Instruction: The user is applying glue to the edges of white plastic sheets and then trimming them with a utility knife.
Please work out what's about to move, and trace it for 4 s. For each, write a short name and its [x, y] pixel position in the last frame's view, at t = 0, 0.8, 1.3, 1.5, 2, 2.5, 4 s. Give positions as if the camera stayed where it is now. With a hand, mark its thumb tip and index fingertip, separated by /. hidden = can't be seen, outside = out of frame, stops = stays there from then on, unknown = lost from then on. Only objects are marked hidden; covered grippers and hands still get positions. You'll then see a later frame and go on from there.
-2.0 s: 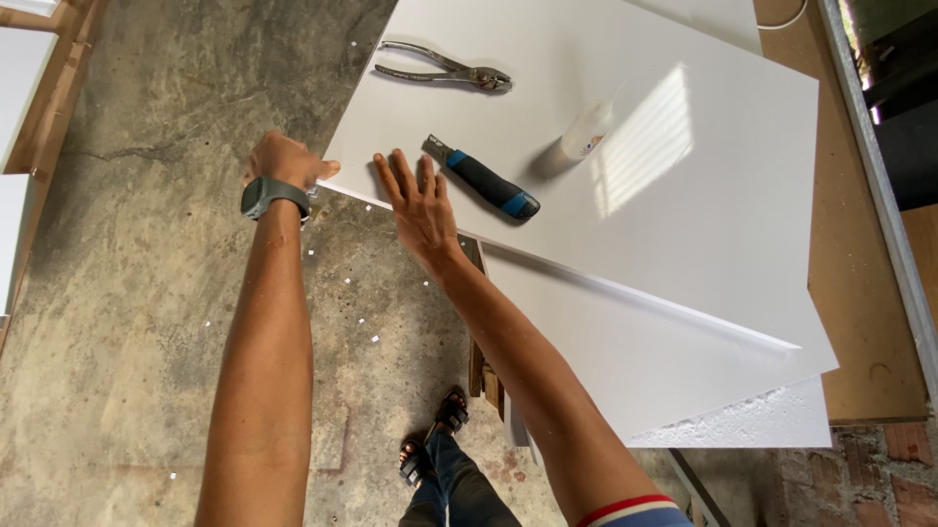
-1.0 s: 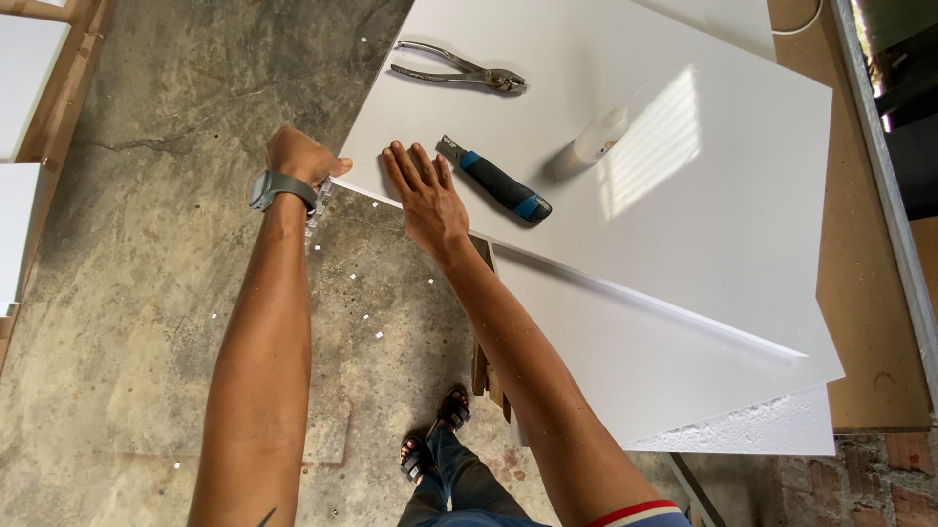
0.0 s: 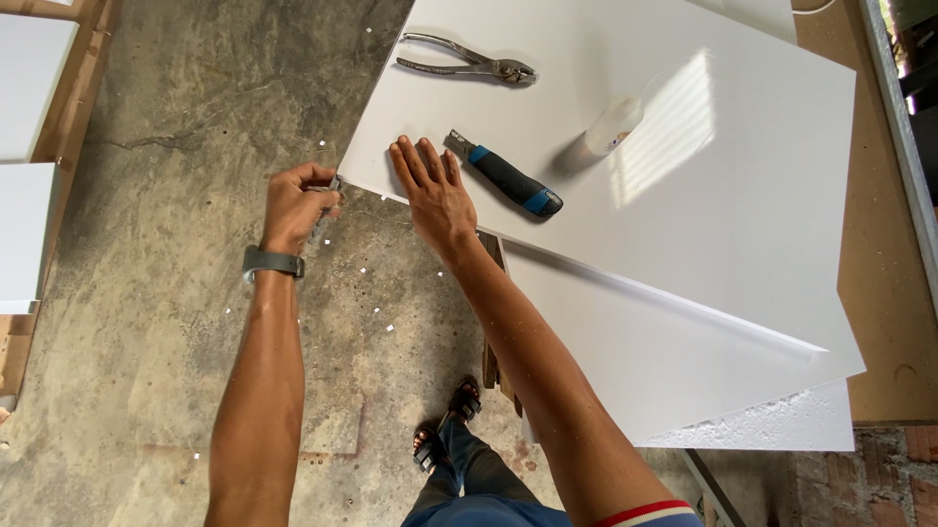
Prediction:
left hand: [336, 195]/[339, 176] [335, 179]/[333, 182] [343, 184]/[334, 196] [342, 190]/[337, 193] [332, 190]/[334, 190] [319, 200]/[315, 190] [375, 212]/[374, 215]
right hand: [431, 189]/[392, 146] [429, 194]/[384, 154] [435, 206]/[393, 158] [435, 212]/[391, 161] [429, 215]/[388, 166] [415, 214]/[375, 172] [469, 237]/[429, 187]

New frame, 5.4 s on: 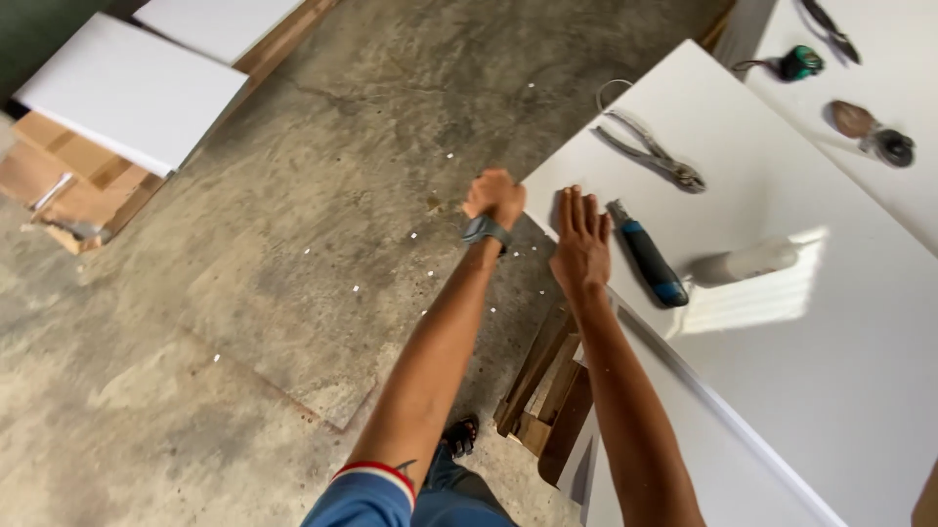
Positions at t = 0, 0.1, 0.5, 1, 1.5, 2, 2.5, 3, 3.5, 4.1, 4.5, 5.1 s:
blue and black utility knife: [649, 258] [649, 258] [649, 258] [649, 258] [649, 258] [636, 257] [544, 263] [544, 242] [537, 247] [518, 229] stops
thin grey edge trim strip: hidden hidden hidden hidden hidden [503, 225] [506, 214] [502, 205] [497, 219] [492, 202] [481, 216] [508, 202]
left hand: [506, 188]/[503, 192] [507, 191]/[508, 195] [521, 185]/[517, 184] [518, 189]/[505, 197] [537, 212]/[508, 202] [507, 231]/[503, 222] [506, 216]/[506, 210] [540, 195]/[539, 170] [534, 182]/[532, 181] [542, 182]/[521, 170] [501, 167]/[488, 189] [505, 215]/[497, 211]
right hand: [580, 247]/[563, 191] [576, 249]/[565, 192] [579, 246]/[575, 190] [580, 247]/[570, 191] [580, 256]/[602, 202] [640, 275]/[653, 271] [540, 275]/[533, 288] [543, 255]/[539, 271] [539, 265]/[539, 271] [518, 253]/[521, 249] stops

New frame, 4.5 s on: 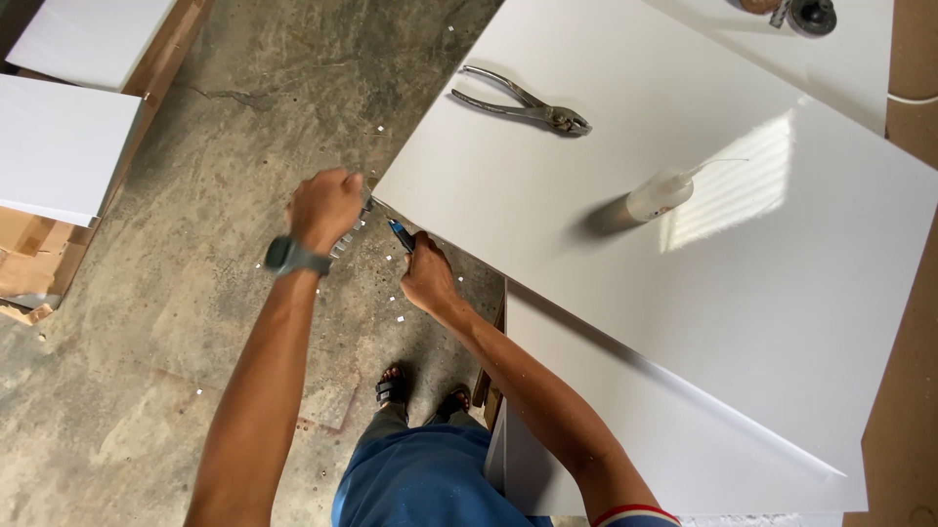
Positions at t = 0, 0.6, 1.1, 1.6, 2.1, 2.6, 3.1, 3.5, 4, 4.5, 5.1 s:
blue and black utility knife: [402, 236] [408, 232] [413, 237] [414, 239] [413, 239] [425, 272] [421, 257] [414, 242] [407, 254] [430, 262] [425, 226]
thin grey edge trim strip: [350, 233] [375, 213] [378, 215] [380, 214] [382, 215] [380, 220] [383, 220] [378, 219] [379, 219] [386, 213] [394, 205]
left hand: [359, 177]/[352, 203] [375, 227]/[367, 224] [375, 230]/[367, 222] [376, 229]/[370, 223] [377, 231]/[369, 220] [374, 233]/[369, 208] [377, 237]/[369, 212] [373, 237]/[365, 210] [373, 232]/[369, 226] [406, 211]/[388, 214] [388, 222]/[380, 217]
right hand: [410, 261]/[413, 249] [415, 258]/[417, 248] [414, 257]/[417, 250] [411, 251]/[418, 253] [412, 256]/[418, 256] [428, 285]/[429, 264] [420, 272]/[419, 267] [416, 258]/[418, 249] [408, 275]/[414, 268] [428, 276]/[433, 276] [423, 240]/[428, 232]

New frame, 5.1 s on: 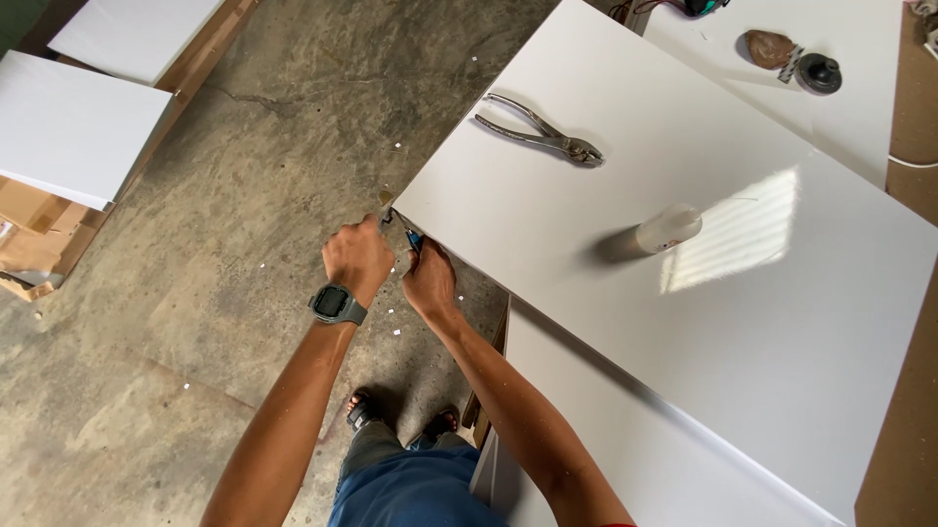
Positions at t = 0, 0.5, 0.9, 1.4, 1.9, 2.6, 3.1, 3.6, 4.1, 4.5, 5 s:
blue and black utility knife: [415, 242] [414, 235] [416, 234] [426, 257] [417, 241] [415, 237] [421, 232] [417, 250] [411, 234] stops
right hand: [413, 255]/[418, 247] [411, 250]/[415, 239] [417, 249]/[421, 235] [429, 273]/[432, 264] [413, 252]/[420, 243] [412, 254]/[419, 240] [420, 250]/[422, 240] [418, 264]/[421, 256] [406, 248]/[414, 234] stops

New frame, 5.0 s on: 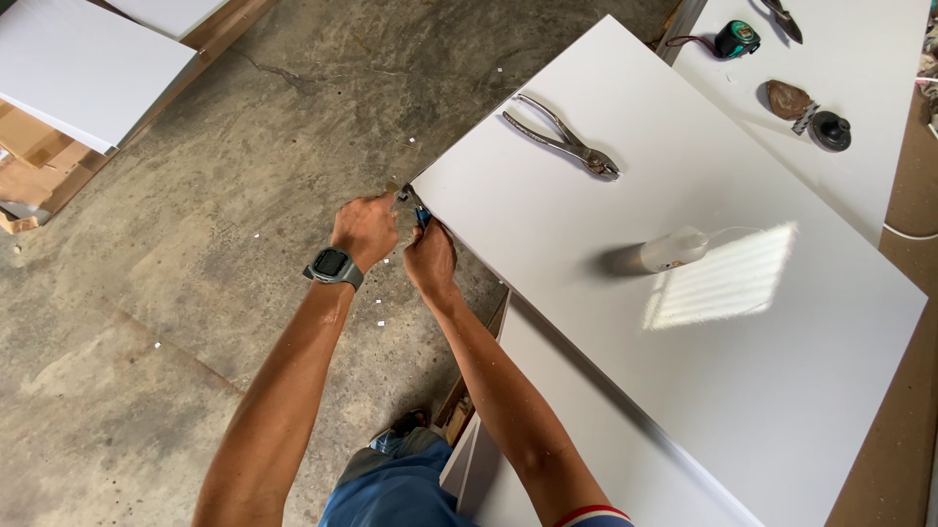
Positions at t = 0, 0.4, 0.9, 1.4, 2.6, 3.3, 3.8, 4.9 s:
blue and black utility knife: [422, 217] [424, 230] [423, 223] [421, 227] [423, 229] [429, 203] [409, 202] [404, 202]
thin grey edge trim strip: [402, 195] [401, 199] [398, 198] [392, 202] [396, 205] [378, 215] [372, 238] [361, 238]
left hand: [388, 215]/[390, 203] [388, 218]/[390, 206] [388, 216]/[390, 208] [385, 217]/[384, 213] [388, 224]/[386, 216] [341, 237]/[371, 212] [380, 227]/[386, 211] [386, 241]/[389, 225]
right hand: [418, 231]/[423, 221] [418, 237]/[420, 227] [418, 234]/[422, 227] [421, 244]/[424, 228] [421, 248]/[423, 237] [404, 233]/[412, 211] [419, 221]/[403, 204] [408, 221]/[405, 219]

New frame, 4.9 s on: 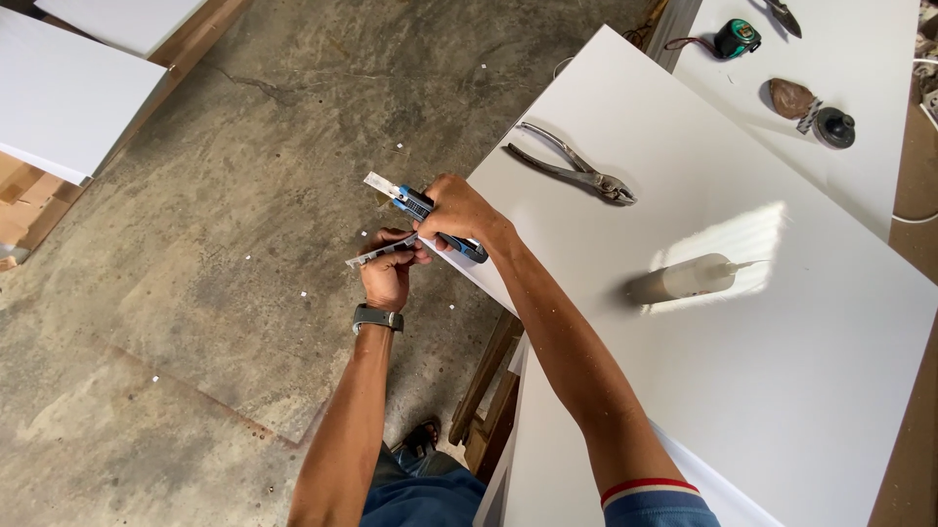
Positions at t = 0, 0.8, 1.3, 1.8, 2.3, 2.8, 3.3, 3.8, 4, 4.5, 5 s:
blue and black utility knife: [428, 217] [418, 210] [484, 213] [544, 252] [546, 260] stops
translucent glue bottle: [693, 278] [693, 278] [693, 278] [693, 278] [693, 278] [739, 270] [544, 318] [506, 337] [503, 336] stops
thin grey edge trim strip: [381, 252] [373, 258] [412, 247] [436, 240] [431, 240] [428, 237] [427, 240] [433, 246] stops
left hand: [406, 253]/[408, 236] [404, 258]/[399, 245] [424, 264]/[418, 215] [455, 259]/[443, 223] [439, 253]/[443, 224] [433, 253]/[439, 225] [428, 254]/[433, 228] [433, 258]/[438, 236] [431, 257]/[439, 238] stops
right hand: [431, 234]/[427, 232] [419, 234]/[422, 231] [479, 178]/[473, 185] [538, 219]/[556, 224] [664, 293]/[703, 287] [688, 252]/[740, 260] [530, 322]/[546, 287] [513, 329]/[516, 305] [515, 329]/[517, 302] [519, 315]/[517, 302] [523, 309]/[518, 301]

